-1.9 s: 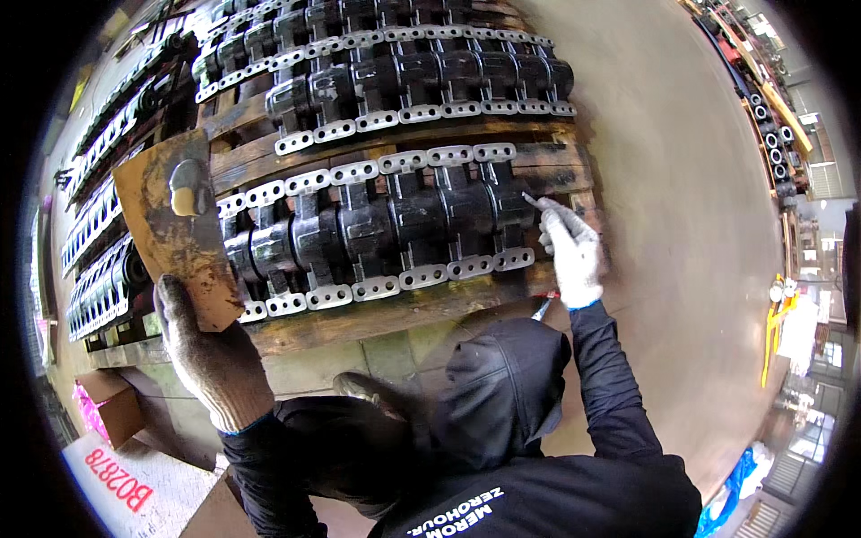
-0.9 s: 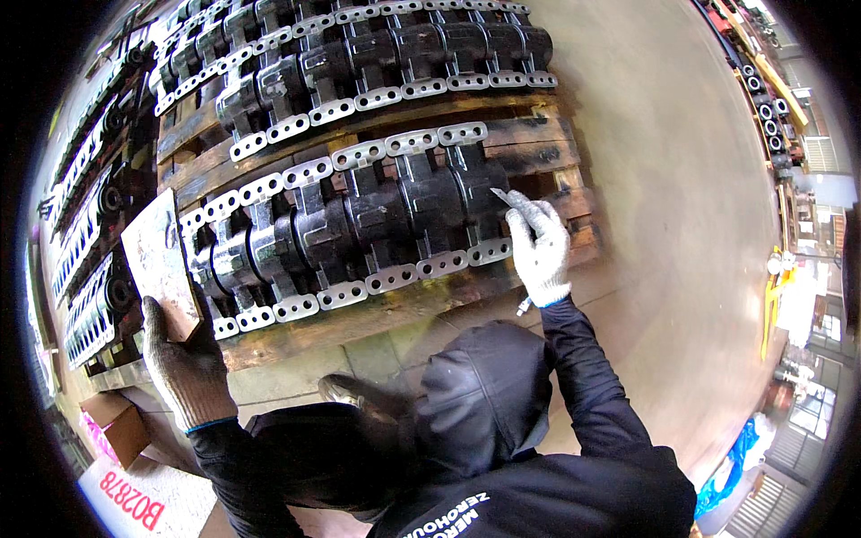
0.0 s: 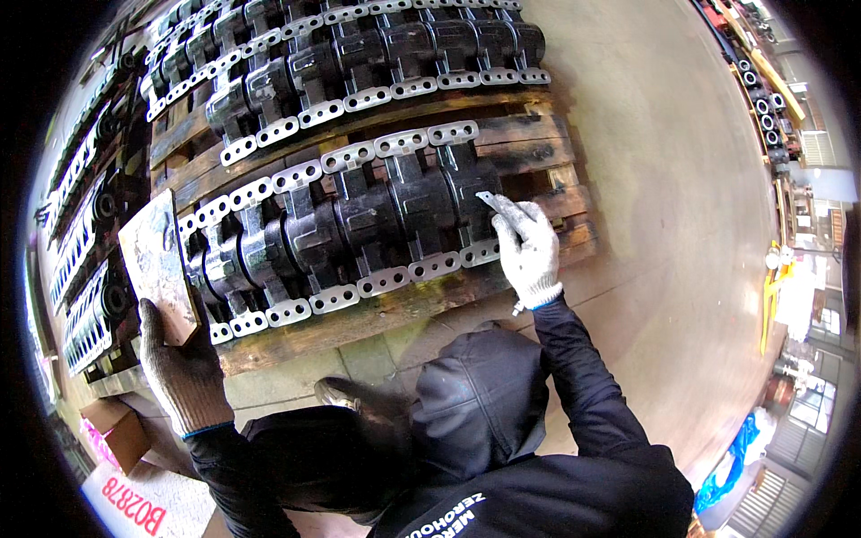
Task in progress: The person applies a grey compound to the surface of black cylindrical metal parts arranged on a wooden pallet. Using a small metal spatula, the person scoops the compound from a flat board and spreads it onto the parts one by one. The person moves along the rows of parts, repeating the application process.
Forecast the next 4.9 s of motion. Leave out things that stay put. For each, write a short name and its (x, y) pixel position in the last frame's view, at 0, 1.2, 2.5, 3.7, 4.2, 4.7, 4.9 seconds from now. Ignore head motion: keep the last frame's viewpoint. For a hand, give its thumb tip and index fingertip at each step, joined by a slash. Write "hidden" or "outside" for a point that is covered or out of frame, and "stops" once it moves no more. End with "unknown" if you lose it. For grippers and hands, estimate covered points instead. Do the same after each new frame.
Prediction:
small metal spatula: (488, 199) (488, 200) (489, 195) (484, 192) (481, 217) (522, 203) (527, 198)
left hand: (140, 307)/(156, 285) (144, 302)/(165, 282) (141, 300)/(163, 275) (146, 299)/(159, 281) (140, 304)/(156, 284) (168, 305)/(159, 289) (139, 308)/(158, 280)
right hand: (502, 220)/(498, 199) (502, 221)/(498, 200) (506, 209)/(503, 195) (502, 198)/(498, 188) (502, 219)/(498, 211) (540, 219)/(538, 205) (555, 225)/(548, 208)

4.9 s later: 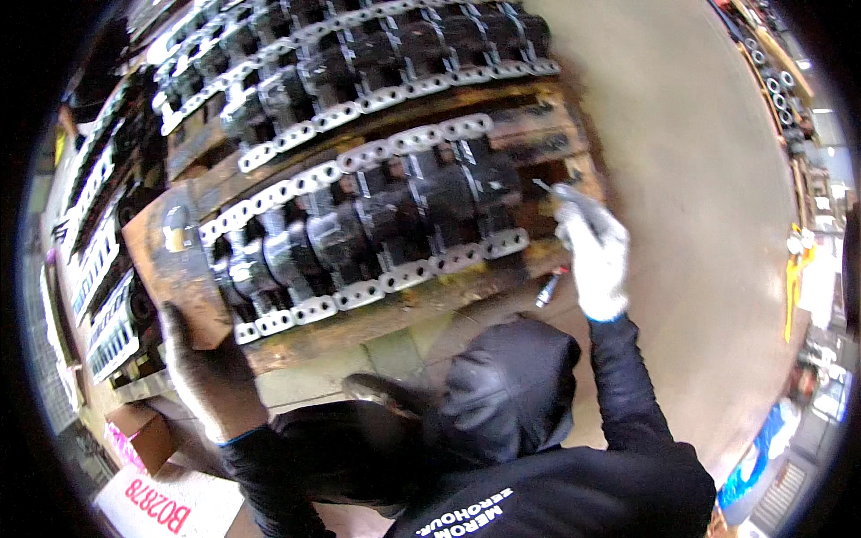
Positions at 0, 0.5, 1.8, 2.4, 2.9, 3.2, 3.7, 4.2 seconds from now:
flat mixing board with grey compound: (176, 265) (215, 253) outside outside outside outside hidden (119, 515)
small metal spatula: (543, 186) (378, 213) (525, 416) outside outside outside hidden (109, 486)
left hand: (166, 307)/(185, 280) (202, 294)/(214, 276) outside outside outside unknown
right hand: (572, 211)/(565, 195) (408, 233)/(389, 218) (551, 434)/(534, 421) outside outside unknown

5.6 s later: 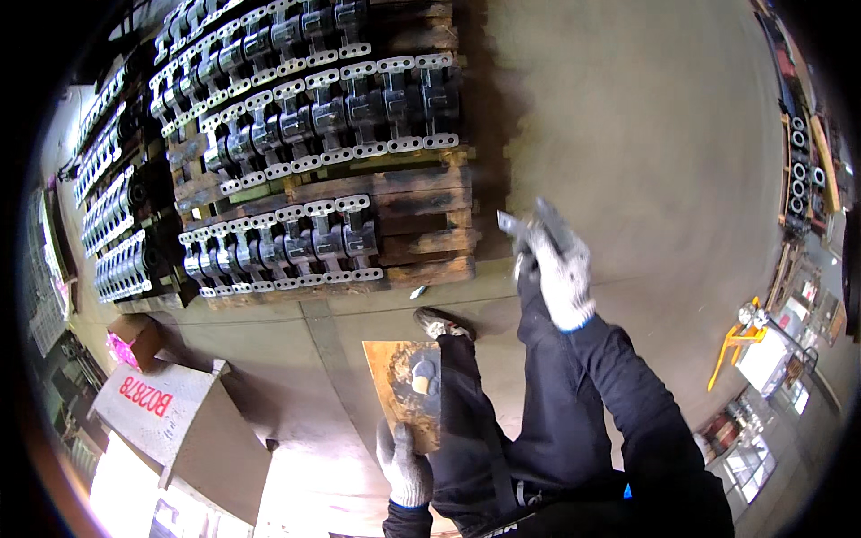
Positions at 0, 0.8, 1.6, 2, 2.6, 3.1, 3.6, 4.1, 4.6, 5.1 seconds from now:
flat mixing board with grey compound: (406, 391) (514, 319) (518, 331) (517, 320) (460, 282) (361, 249) (326, 265) (319, 271) (318, 280) (324, 271)
small metal spatula: (510, 225) (475, 95) (488, 86) (450, 96) (429, 120) (426, 127) (409, 121) (417, 111) (410, 118) (417, 108)
left hand: (400, 425)/(401, 413) (514, 338)/(514, 345) (532, 358)/(518, 358) (525, 343)/(521, 346) (461, 310)/(469, 301) (374, 276)/(370, 264) (346, 287)/(338, 273) (337, 293)/(332, 275) (336, 302)/(330, 282) (341, 297)/(337, 277)
right hand: (535, 227)/(527, 211) (444, 119)/(471, 102) (458, 109)/(486, 93) (467, 110)/(459, 104) (446, 124)/(440, 115) (434, 131)/(434, 126) (420, 128)/(419, 124) (426, 117)/(420, 110) (416, 126)/(415, 123) (423, 117)/(421, 115)

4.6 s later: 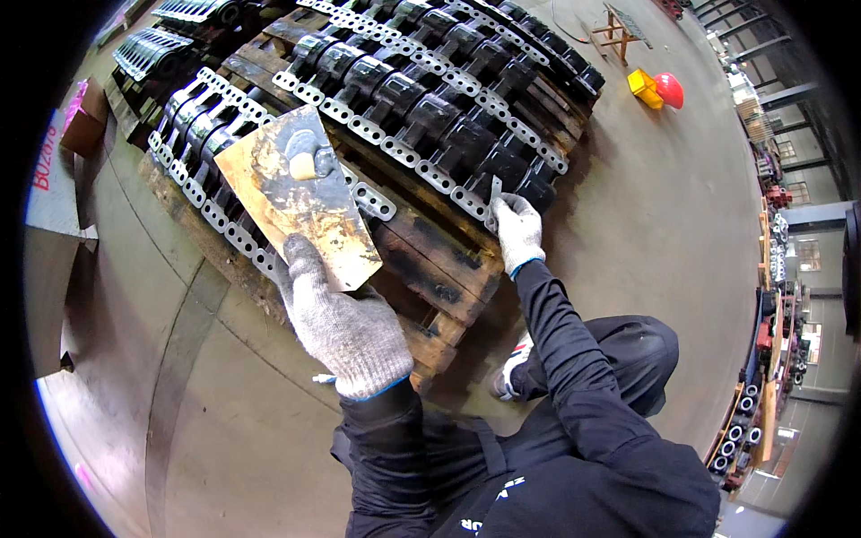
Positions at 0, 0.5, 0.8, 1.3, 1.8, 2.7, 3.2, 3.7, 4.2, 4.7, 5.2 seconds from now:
flat mixing board with grey compound: (300, 196) (323, 190) (322, 188) (331, 185) (332, 184) (341, 181) (345, 182) (343, 183) (348, 181) stops
left hand: (289, 247)/(301, 224) (306, 244)/(321, 225) (308, 245)/(320, 226) (310, 243)/(324, 222) (314, 237)/(327, 219) (326, 231)/(334, 214) (330, 233)/(338, 215) (327, 238)/(335, 215) (330, 233)/(340, 213) stops

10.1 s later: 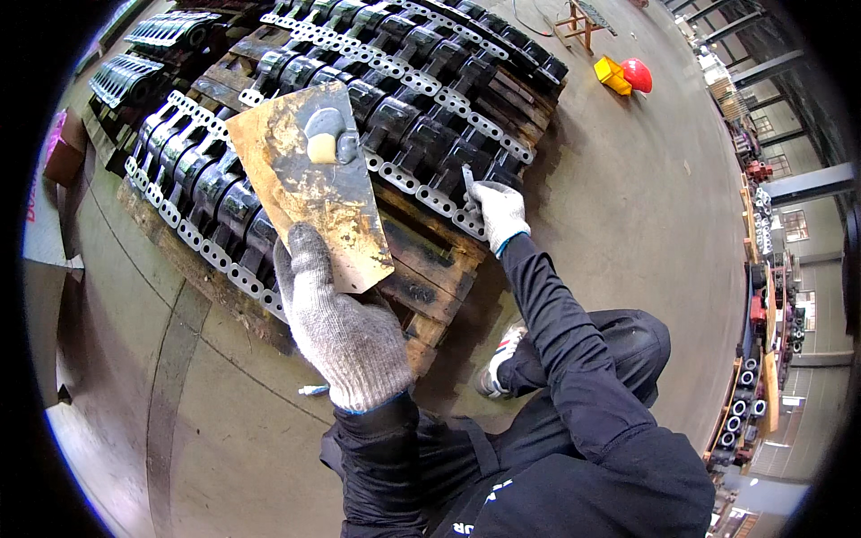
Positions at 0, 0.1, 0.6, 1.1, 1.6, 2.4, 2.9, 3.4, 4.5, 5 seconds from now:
flat mixing board with grey compound: (312, 184) (311, 185) (314, 185) (294, 187) (294, 184) (304, 176) (299, 178) (295, 177) (302, 170) (300, 169)
small metal spatula: (468, 178) (467, 177) (464, 189) (517, 73) (462, 85) (382, 122) (365, 151) (369, 158) (368, 160) (367, 166)
left hand: (289, 237)/(308, 217) (289, 239)/(306, 219) (291, 237)/(309, 217) (277, 241)/(290, 220) (275, 239)/(290, 211) (293, 233)/(300, 204) (293, 234)/(292, 213) (292, 233)/(290, 212) (298, 226)/(300, 209) (297, 225)/(298, 205)
right hand: (473, 187)/(470, 188) (473, 185)/(470, 186) (469, 193)/(466, 194) (518, 92)/(517, 86) (506, 94)/(486, 74) (417, 158)/(411, 122) (418, 165)/(402, 132) (423, 167)/(405, 141) (421, 168)/(409, 149) (420, 173)/(406, 155)

